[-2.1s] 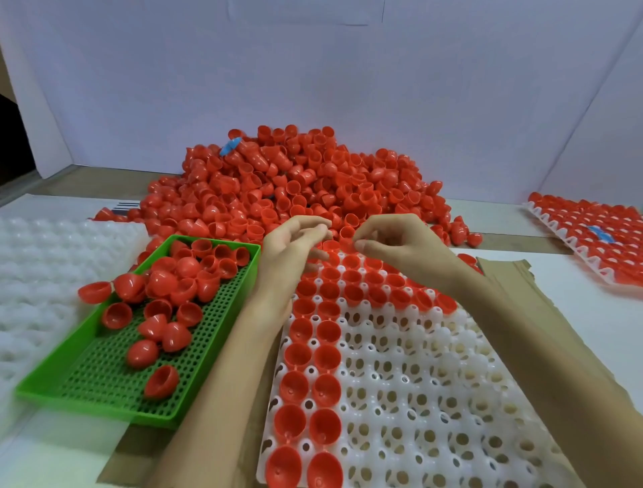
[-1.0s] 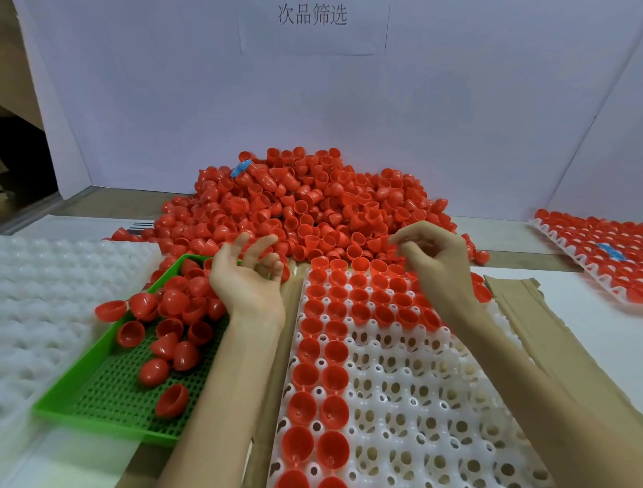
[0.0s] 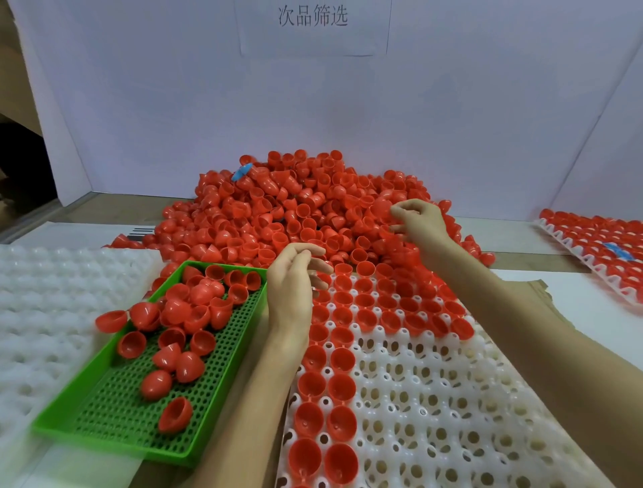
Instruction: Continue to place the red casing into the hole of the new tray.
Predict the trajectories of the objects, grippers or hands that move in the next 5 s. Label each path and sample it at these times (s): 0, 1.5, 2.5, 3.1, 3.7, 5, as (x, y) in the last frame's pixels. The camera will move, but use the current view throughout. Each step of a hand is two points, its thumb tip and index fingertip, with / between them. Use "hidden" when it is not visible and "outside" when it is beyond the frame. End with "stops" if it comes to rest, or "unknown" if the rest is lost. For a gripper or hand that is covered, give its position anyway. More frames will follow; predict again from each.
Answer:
red two-cup casing: (382, 210) (371, 337) (371, 354) stops
red two-cup casing: hidden hidden hidden hidden (311, 212) (408, 259)
left hand: (303, 256)/(326, 255) (333, 247)/(351, 254) (315, 251)/(333, 254) (338, 248)/(333, 223) (315, 209)/(317, 209) (393, 269)/(394, 242)
right hand: (394, 208)/(389, 209) (364, 332)/(366, 331) (360, 354)/(354, 337) (375, 302)/(370, 316) (397, 277)/(397, 294) (416, 252)/(402, 245)

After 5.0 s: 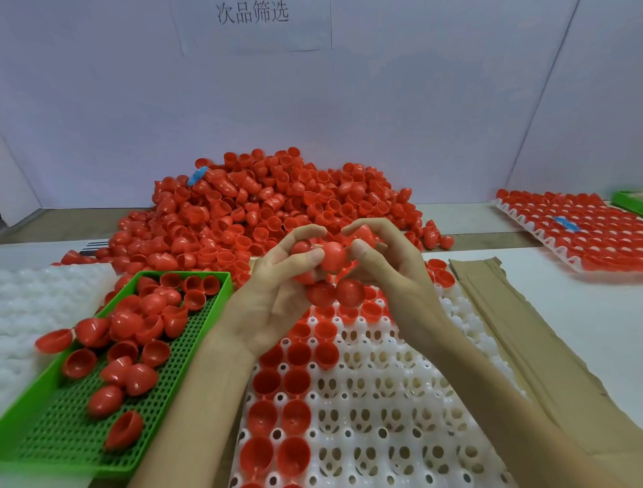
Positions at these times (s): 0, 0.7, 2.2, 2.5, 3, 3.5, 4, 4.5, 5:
red two-cup casing: (347, 249) (338, 241) (332, 382) (329, 402) stops
red two-cup casing: (336, 294) (276, 314) (272, 299) stops
red two-cup casing: (304, 259) (269, 269) (247, 265) stops
left hand: (330, 260)/(332, 233) (287, 227)/(302, 234) (251, 222)/(267, 235) (253, 224)/(267, 236) (254, 226)/(268, 238) (251, 226)/(265, 237) (252, 226)/(263, 237) (255, 228)/(267, 239) (257, 231)/(267, 238)
right hand: (354, 241)/(342, 235) (344, 262)/(345, 258) (325, 375)/(338, 376) (312, 404)/(331, 395) (322, 388)/(329, 387) (323, 405)/(340, 385) (314, 399)/(326, 381) (318, 405)/(327, 382) (320, 418)/(336, 384)

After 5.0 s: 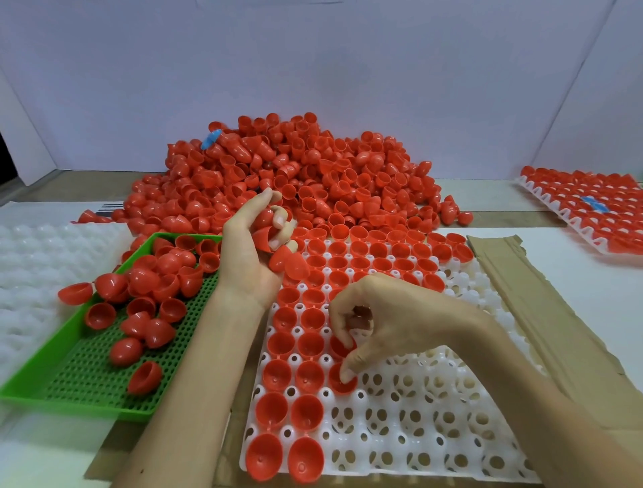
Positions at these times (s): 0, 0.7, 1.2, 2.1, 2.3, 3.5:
red two-cup casing: (288, 263) (325, 253) (364, 206) (349, 210) (347, 219) (340, 217)
red two-cup casing: (263, 228) (294, 224) (285, 224) (305, 275) (304, 278) (314, 235)
left hand: (275, 193)/(285, 200) (317, 214)/(319, 194) (308, 209)/(304, 190) (353, 241)/(370, 235) (354, 246)/(371, 243) (357, 228)/(354, 220)
right hand: (334, 378)/(351, 348) (333, 250)/(333, 254) (390, 210)/(385, 221) (361, 225)/(354, 202) (362, 227)/(352, 221) (363, 226)/(366, 224)

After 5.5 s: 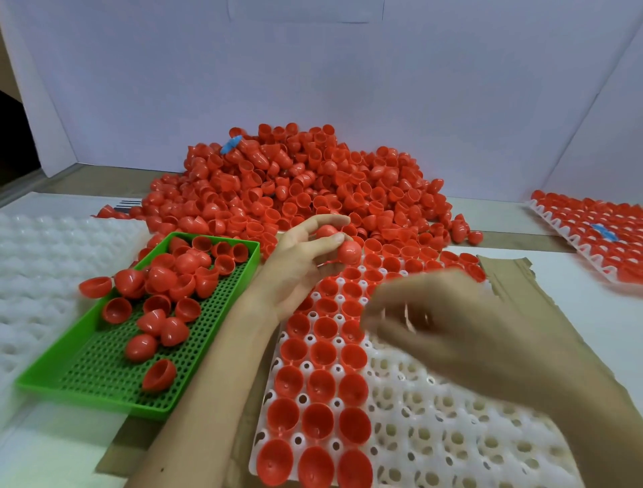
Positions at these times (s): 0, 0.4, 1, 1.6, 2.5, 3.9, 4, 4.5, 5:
red two-cup casing: hidden (347, 238) (368, 242) (371, 249) (386, 258) (381, 322) (381, 321) (382, 305) (382, 305)

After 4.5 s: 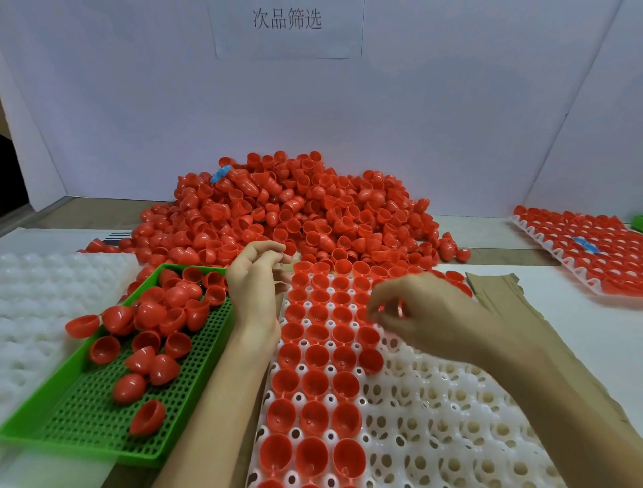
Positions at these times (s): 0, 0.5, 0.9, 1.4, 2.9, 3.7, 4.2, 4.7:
red two-cup casing: hidden (371, 239) (350, 226) (367, 219) (366, 255) (356, 259) (353, 266) (346, 273)
red two-cup casing: hidden hidden (340, 224) (361, 220) (343, 252) (297, 250) (311, 252) (303, 250)
left hand: (277, 259)/(286, 251) (294, 254)/(283, 243) (289, 255)/(283, 242) (286, 255)/(285, 246) (341, 250)/(359, 247) (306, 248)/(313, 253) (353, 263)/(327, 270) (344, 263)/(316, 268)
right hand: (369, 310)/(361, 315) (364, 245)/(376, 230) (355, 222)/(358, 214) (375, 206)/(376, 205) (365, 266)/(372, 269) (379, 255)/(367, 250) (366, 252)/(384, 292) (349, 274)/(347, 262)

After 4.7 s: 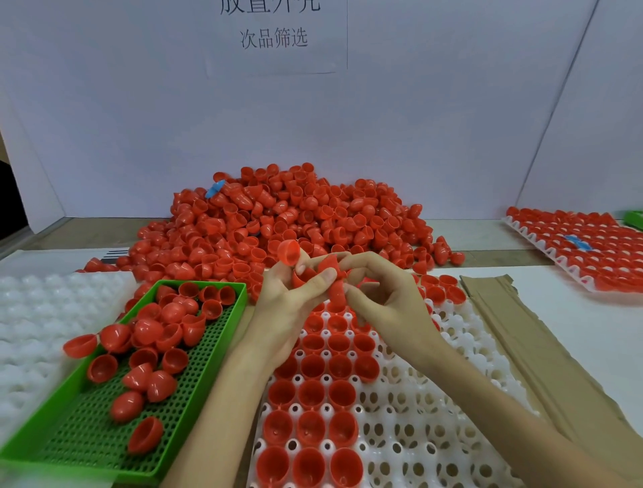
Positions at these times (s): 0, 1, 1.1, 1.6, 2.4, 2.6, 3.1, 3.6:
red two-cup casing: (336, 283) (380, 373) (381, 388) (373, 416) stops
red two-cup casing: (293, 262) (274, 266) (270, 264) (286, 266) (311, 269) (325, 274) (344, 275) (357, 280)
left hand: (334, 272)/(306, 279) (281, 246)/(285, 273) (278, 247)/(281, 273) unknown
right hand: (340, 284)/(337, 272) (376, 366)/(373, 365) (377, 381)/(376, 378) (361, 411)/(359, 395) (335, 285)/(332, 275) (331, 300)/(332, 296) (359, 275)/(346, 277) (356, 275)/(352, 272)

